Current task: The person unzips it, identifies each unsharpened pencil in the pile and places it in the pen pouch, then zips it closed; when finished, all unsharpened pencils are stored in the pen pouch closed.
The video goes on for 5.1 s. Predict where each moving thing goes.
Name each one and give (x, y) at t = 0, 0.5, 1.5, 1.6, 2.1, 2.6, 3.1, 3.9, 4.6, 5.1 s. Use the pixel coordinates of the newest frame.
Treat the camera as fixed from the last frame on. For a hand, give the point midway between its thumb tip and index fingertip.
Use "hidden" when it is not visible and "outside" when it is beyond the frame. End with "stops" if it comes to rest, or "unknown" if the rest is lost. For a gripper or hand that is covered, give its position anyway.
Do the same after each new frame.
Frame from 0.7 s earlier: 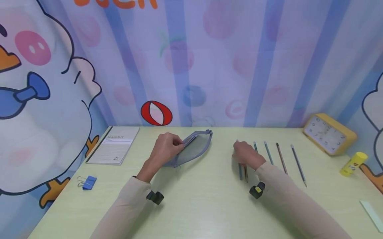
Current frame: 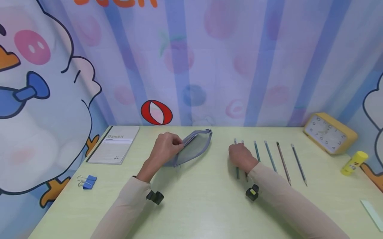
gray mesh zippered pen pouch: (191, 148) (191, 148) (190, 148) (189, 148) (188, 148) (188, 146) (189, 145) (189, 144) (193, 136) (196, 134)
teal unsharpened pencil: (236, 159) (236, 158) (196, 148) (194, 147) hidden hidden hidden hidden hidden hidden
left hand: (184, 143) (184, 143) (184, 142) (185, 142) (184, 142) (183, 141) (183, 139) (181, 144) (181, 154) (181, 150)
right hand: (230, 151) (229, 151) (193, 141) (192, 141) (191, 137) (189, 151) (184, 164) (185, 157) (188, 151) (187, 146)

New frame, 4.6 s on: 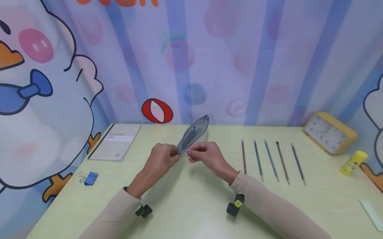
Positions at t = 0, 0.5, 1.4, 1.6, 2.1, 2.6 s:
gray mesh zippered pen pouch: (193, 134) (196, 133) (196, 135) (198, 138) (198, 140) hidden
right hand: (188, 149) (187, 144) (205, 134) (214, 130) (225, 127) unknown

